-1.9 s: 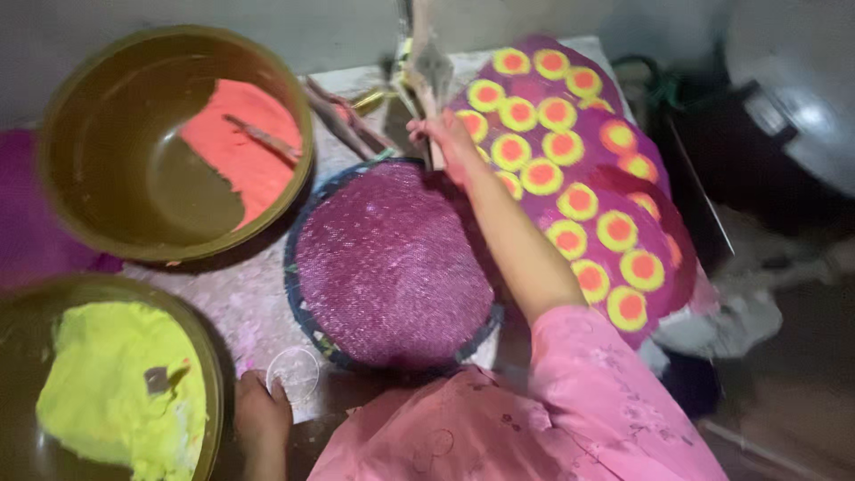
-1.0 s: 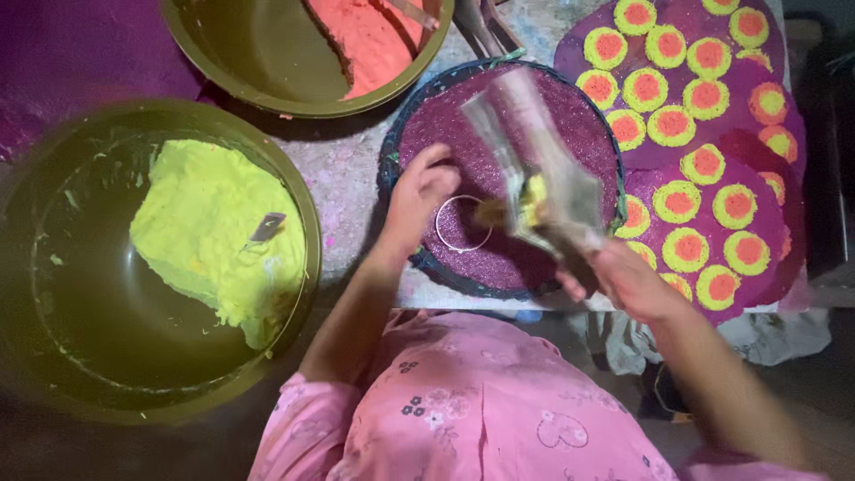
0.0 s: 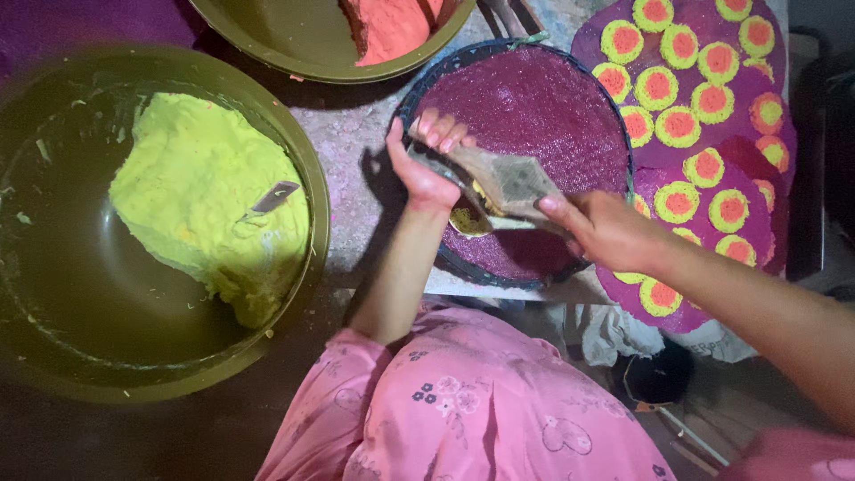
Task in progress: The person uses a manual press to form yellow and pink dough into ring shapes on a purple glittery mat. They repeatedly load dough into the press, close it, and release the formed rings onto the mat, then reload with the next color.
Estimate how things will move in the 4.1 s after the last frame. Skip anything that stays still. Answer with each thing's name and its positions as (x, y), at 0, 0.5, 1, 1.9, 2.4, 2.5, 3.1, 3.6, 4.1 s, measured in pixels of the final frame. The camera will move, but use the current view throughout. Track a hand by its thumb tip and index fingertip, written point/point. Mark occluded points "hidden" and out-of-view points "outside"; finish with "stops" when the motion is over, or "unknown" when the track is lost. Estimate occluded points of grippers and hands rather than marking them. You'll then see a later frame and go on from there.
wooden dough press with brass nozzle: (501, 187) (476, 183) (655, 186) (440, 290) (214, 302) (117, 293) (103, 276) (84, 280) (63, 266)
thin white guide ring: (472, 213) (472, 213) (474, 206) (437, 113) stops
flat spatula for yellow dough: (271, 199) (271, 199) (271, 199) (271, 199) (271, 199) (271, 199) (223, 189) (235, 226) (247, 205)
left hand: (395, 116)/(420, 136) (368, 105)/(400, 125) (489, 241)/(456, 168) (415, 299)/(437, 252) (197, 326)/(224, 291) (114, 339)/(169, 284) (135, 266)/(72, 253) (123, 258)/(41, 249) (91, 258)/(4, 239)
right hand: (545, 200)/(567, 239) (521, 198)/(535, 227) (712, 235)/(642, 244) (502, 266)/(477, 189) (370, 263)/(375, 231) (336, 214)/(323, 177) (292, 165)/(284, 157) (293, 201)/(254, 219) (317, 160)/(287, 169)

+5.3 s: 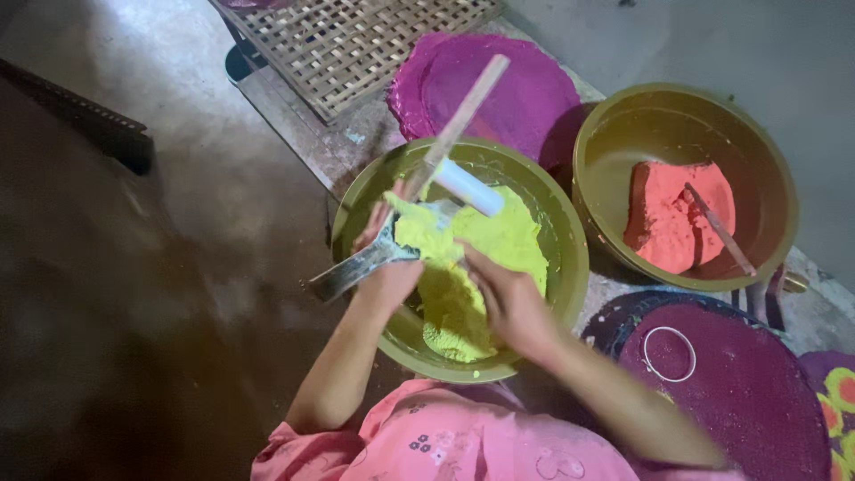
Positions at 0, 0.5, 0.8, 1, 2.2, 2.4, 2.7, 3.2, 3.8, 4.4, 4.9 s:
wooden dough press with brass nozzle: (403, 227) (404, 208) (440, 249) (433, 269) (383, 177) (415, 206) (523, 314) outside outside outside outside
thin white guide ring: (669, 354) (669, 354) (669, 354) (669, 354) (669, 354) (669, 354) (669, 354) (669, 354) (669, 354) (669, 354) (652, 449)
flat spatula for yellow dough: (444, 238) (458, 254) hidden hidden (451, 281) (456, 336) stops
round tray with purple glittery mat: (715, 398) (715, 398) (715, 398) (715, 398) (715, 398) (715, 398) (715, 398) (715, 398) (715, 398) (708, 462) (745, 478)
left hand: (418, 243)/(411, 207) (412, 219)/(398, 181) (459, 264)/(447, 207) (451, 288)/(449, 236) (397, 211)/(381, 157) (420, 246)/(426, 228) (499, 356)/(521, 315) outside/(648, 470) (682, 440)/(696, 397) (602, 430)/(593, 377) (620, 465)/(678, 415)
right hand: (474, 292)/(464, 244) (483, 280)/(473, 247) (491, 279)/(494, 267) (486, 300)/(479, 283) (483, 304)/(467, 277) (492, 280)/(494, 230) (645, 299)/(654, 203) outside outside outside outside

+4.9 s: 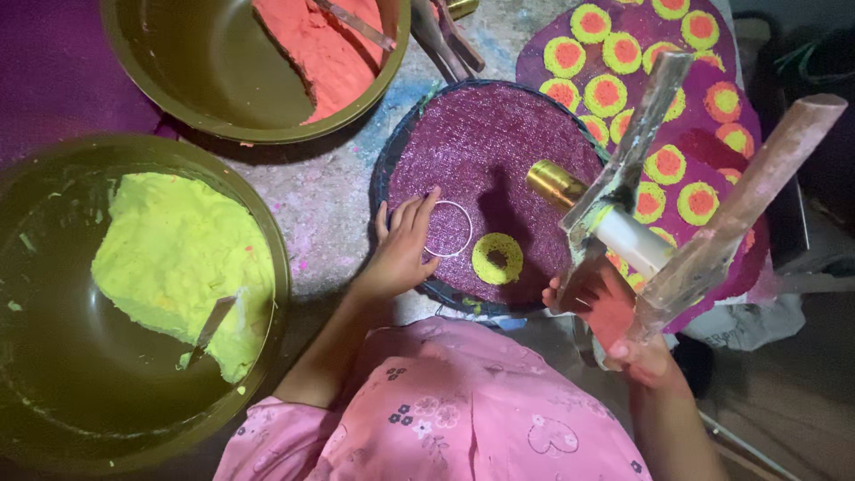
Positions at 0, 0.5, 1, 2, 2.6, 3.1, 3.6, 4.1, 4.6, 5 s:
wooden dough press with brass nozzle: (625, 240) (486, 275) (507, 216) (480, 198) (546, 235) (643, 250) (634, 245) (613, 240) stops
thin white guide ring: (445, 228) (448, 232) (448, 232) (448, 232) (448, 232) (451, 219) (434, 189) (430, 207) (418, 209) (418, 209)
left hand: (438, 262)/(432, 189) (367, 170)/(451, 137) (388, 156)/(400, 124) (387, 113)/(399, 115) (425, 182)/(446, 142) (445, 256)/(442, 170) (401, 209)/(395, 176) (424, 245)/(430, 237) (418, 237)/(377, 199) (400, 241)/(407, 225)
right hand: (614, 348)/(579, 257) (576, 310)/(512, 309) (592, 236)/(559, 262) (529, 232)/(525, 246) (609, 273)/(575, 289) (708, 330)/(614, 288) (688, 305)/(604, 274) (668, 309)/(579, 271) (674, 315)/(581, 273) (677, 313)/(588, 269)

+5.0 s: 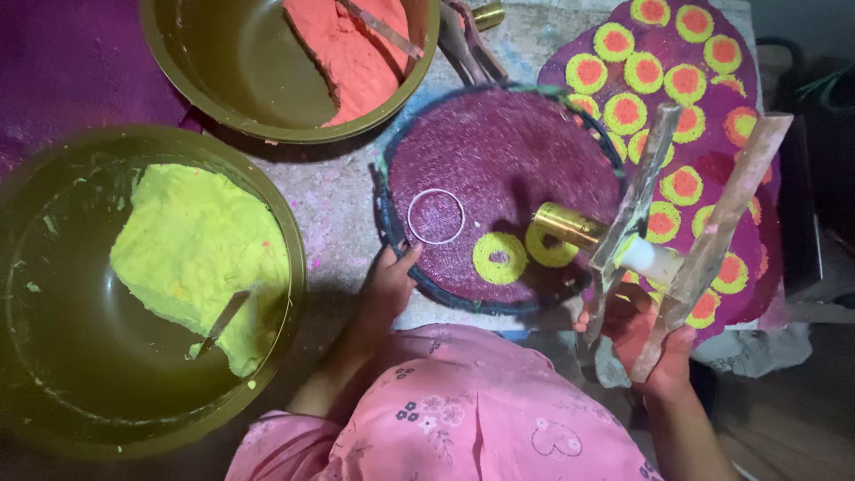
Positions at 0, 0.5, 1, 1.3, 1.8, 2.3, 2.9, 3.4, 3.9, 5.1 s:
wooden dough press with brass nozzle: (639, 257) (623, 247) (573, 250) (498, 254) (455, 222) (448, 202) (588, 210) (660, 236) (661, 229) (439, 194)
thin white guide ring: (436, 216) (431, 220) (442, 234) (439, 237) (439, 237) (439, 237) (438, 235) (426, 178) (428, 203) (434, 221)
round tray with purple glittery mat: (502, 198) (472, 193) stops
left hand: (417, 245)/(425, 230) (441, 253)/(410, 182) (457, 250)/(422, 176) (367, 160)/(427, 138) (341, 148)/(364, 161) (338, 123)/(359, 140) (442, 254)/(430, 181) (428, 201)/(393, 134) (420, 237)/(422, 227) (316, 137)/(352, 156)
right hand: (695, 334)/(605, 284) (685, 323)/(600, 281) (608, 298)/(566, 289) (567, 257)/(532, 292) (506, 235)/(525, 274) (487, 222)/(495, 228) (640, 245)/(595, 265) (722, 299)/(620, 276) (716, 291)/(617, 275) (478, 206)/(496, 228)

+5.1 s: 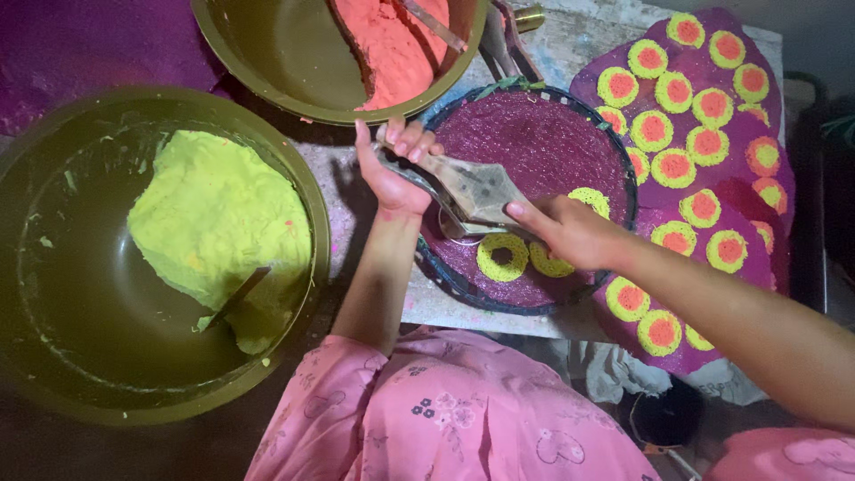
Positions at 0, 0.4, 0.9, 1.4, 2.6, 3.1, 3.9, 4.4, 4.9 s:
wooden dough press with brass nozzle: (474, 191) (491, 179) (494, 190) (618, 180) (434, 336) (143, 312) (89, 308) (90, 308) (83, 303)
thin white guide ring: (465, 219) (465, 219) (465, 219) (464, 217) (442, 136) stops
flat spatula for yellow dough: (236, 297) (236, 297) (236, 297) (236, 297) (236, 297) (236, 297) (208, 294) (197, 193) (271, 221)
left hand: (358, 122)/(392, 144) (389, 110)/(410, 133) (392, 122)/(413, 146) (465, 251)/(454, 175) (419, 383)/(433, 311) (147, 341)/(177, 301) (123, 292)/(77, 280) (126, 292)/(71, 277) (118, 287)/(64, 270)
right hand: (515, 206)/(525, 231) (527, 194)/(540, 199) (531, 199)/(554, 220) (661, 228)/(608, 238) (499, 306)/(486, 294) (384, 218)/(362, 189) (246, 259)/(244, 240) (243, 170)/(221, 176) (299, 215)/(303, 205)

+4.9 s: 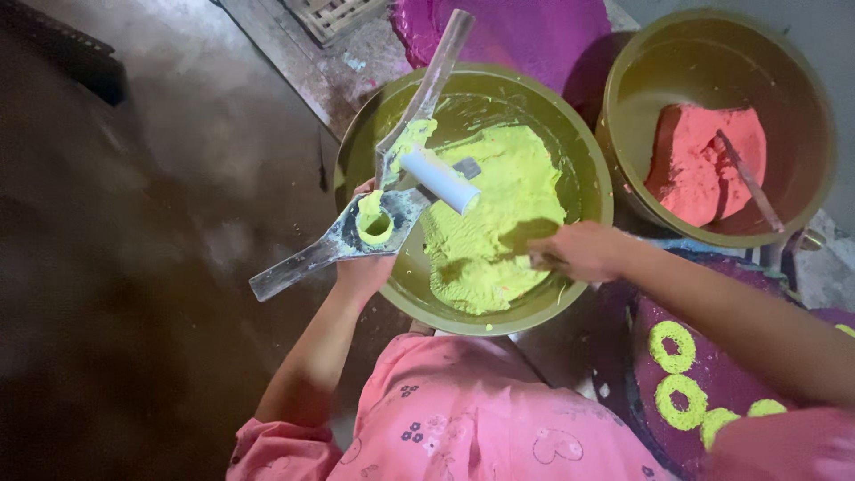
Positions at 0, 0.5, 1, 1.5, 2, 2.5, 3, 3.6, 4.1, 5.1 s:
wooden dough press with brass nozzle: (383, 214) (446, 237) (410, 205) (411, 168) (455, 222) (443, 213) (401, 180) (432, 198) (502, 286) outside
flat spatula for yellow dough: (524, 257) (523, 239) (471, 201) (479, 204) (480, 230) (471, 225) (471, 199) (512, 229) stops
round tray with purple glittery mat: (728, 367) (728, 367) (728, 367) (728, 367) (728, 367) (728, 367) (728, 367) (728, 367) (728, 367) (727, 411)
left hand: (409, 221)/(395, 187) (456, 244)/(452, 192) (438, 215)/(422, 167) (426, 189)/(415, 144) (466, 246)/(470, 184) (461, 239)/(460, 173) (414, 195)/(405, 161) (417, 248)/(440, 215) (487, 316)/(489, 269) (664, 331)/(687, 289)
right hand: (535, 265)/(536, 258) (541, 251)/(538, 239) (535, 261)/(515, 210) (495, 231)/(486, 193) (502, 261)/(503, 244) (504, 254)/(500, 237) (491, 230)/(481, 191) (572, 180)/(575, 113) (621, 276)/(627, 203) outside

